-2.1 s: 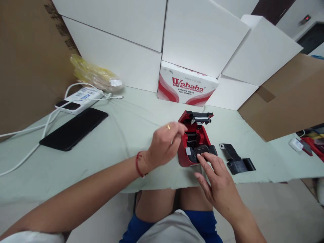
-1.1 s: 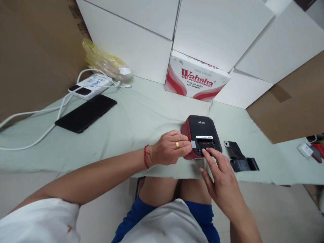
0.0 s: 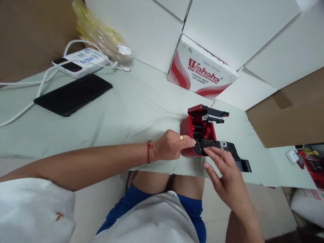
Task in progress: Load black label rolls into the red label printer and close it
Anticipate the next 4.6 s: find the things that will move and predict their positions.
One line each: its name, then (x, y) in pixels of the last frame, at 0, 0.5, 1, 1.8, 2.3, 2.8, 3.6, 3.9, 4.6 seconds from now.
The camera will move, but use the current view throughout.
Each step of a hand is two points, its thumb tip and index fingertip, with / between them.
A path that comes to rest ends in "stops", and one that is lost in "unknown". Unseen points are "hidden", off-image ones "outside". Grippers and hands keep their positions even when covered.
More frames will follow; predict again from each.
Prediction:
black label roll: (198, 130) (199, 127) (202, 130) (250, 142) (223, 131) (218, 128) stops
black label roll: (229, 147) (229, 147) (229, 147) (229, 147) (229, 147) (229, 148) (205, 131) (200, 129) (199, 132)
left hand: (184, 143)/(195, 145) (183, 146)/(184, 151) (181, 146)/(184, 152) (181, 145)/(181, 152) (180, 145)/(182, 152) (180, 145)/(181, 152) (182, 145)/(182, 151) stops
right hand: (208, 163)/(204, 149) (200, 131)/(196, 123) (206, 136)/(198, 128) (259, 149)/(251, 141) (242, 137)/(240, 139) (230, 147)/(226, 143) (208, 134)/(203, 127) (202, 131)/(196, 126) (202, 166)/(202, 144)

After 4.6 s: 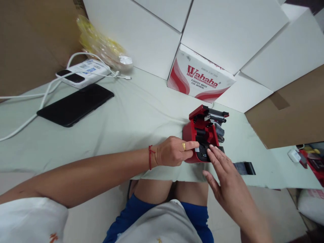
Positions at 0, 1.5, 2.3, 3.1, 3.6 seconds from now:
black label roll: (201, 136) (201, 136) (201, 136) (244, 151) (232, 137)
left hand: (187, 151)/(187, 156) (194, 152)/(208, 150) (184, 151)/(202, 149) (186, 148)/(185, 156) (184, 149)/(184, 158)
right hand: (207, 171)/(206, 148) (216, 173)/(212, 159) (220, 153)/(213, 146) (245, 155)/(241, 150) (255, 162)/(251, 161)

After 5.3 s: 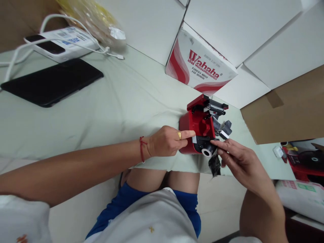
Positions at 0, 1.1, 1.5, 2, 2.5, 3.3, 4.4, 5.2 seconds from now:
black label roll: (209, 152) (199, 123) (197, 127) (199, 129) (199, 129) hidden (200, 127) (241, 147)
left hand: (177, 140)/(180, 146) (176, 140)/(181, 146) (178, 140)/(181, 146) (178, 139)/(180, 146) (214, 93)/(215, 88) (188, 130)/(200, 135) (188, 146)/(184, 150) (187, 143)/(184, 149)
right hand: (220, 151)/(209, 141) (199, 126)/(193, 118) (206, 155)/(201, 142) (203, 164)/(204, 148) (203, 165)/(204, 148) (206, 164)/(205, 148) (207, 129)/(200, 124) (243, 151)/(240, 145)

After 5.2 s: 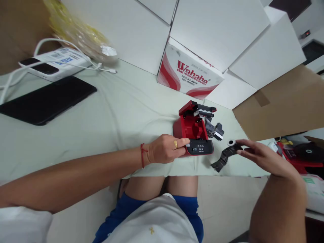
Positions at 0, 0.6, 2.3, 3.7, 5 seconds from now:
black label roll: (218, 131) (218, 131) (192, 128) (191, 131) (191, 131)
black label roll: (232, 146) (233, 157) stops
left hand: (180, 148)/(178, 153) (176, 146)/(177, 153) (178, 147)/(180, 151) (176, 145)/(179, 150) (189, 115)/(201, 108)
right hand: (235, 150)/(232, 144) (216, 137)/(215, 132) (194, 129)/(188, 124) (208, 159)/(202, 149) (208, 161)/(205, 150)

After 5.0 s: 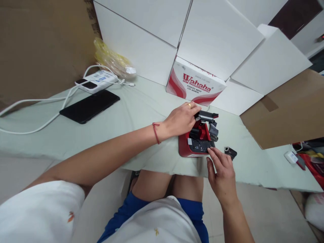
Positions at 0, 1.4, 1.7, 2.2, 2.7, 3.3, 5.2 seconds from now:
black label roll: (214, 132) (214, 132) (214, 132) (214, 132) (214, 132) (214, 132) (195, 128)
black label roll: (195, 133) (195, 133) (195, 133) (196, 130) (219, 134) (219, 147) hidden
left hand: (192, 116)/(202, 111) (178, 140)/(178, 145) (179, 143)/(181, 149) stops
right hand: (210, 160)/(207, 148) (208, 156)/(205, 144) (205, 150)/(201, 140) (199, 131)/(195, 129) (225, 138)/(221, 132) (219, 143)/(215, 141) (199, 129)/(194, 122)

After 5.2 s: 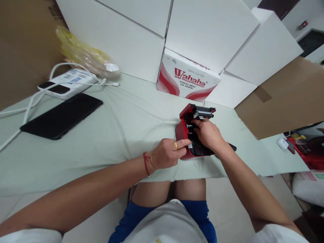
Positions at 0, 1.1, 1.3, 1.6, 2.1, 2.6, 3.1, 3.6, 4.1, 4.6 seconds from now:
black label roll: (192, 128) (193, 133) (193, 133) (193, 133) (193, 133) (193, 133) (192, 130) (222, 141) (224, 147) (236, 157)
left hand: (177, 150)/(180, 156) (190, 105)/(191, 100) (196, 110)/(198, 106) (186, 139)/(193, 141) (176, 147)/(192, 147) (176, 148)/(191, 147) (177, 150)/(177, 158) stops
right hand: (196, 129)/(190, 121) (202, 163)/(200, 150) (203, 165)/(200, 151) (204, 165)/(200, 151) (206, 164)/(201, 151) (209, 152)/(202, 144) (196, 134)/(192, 130) (224, 139)/(220, 135) (225, 142)/(223, 141) (235, 159)/(225, 153)

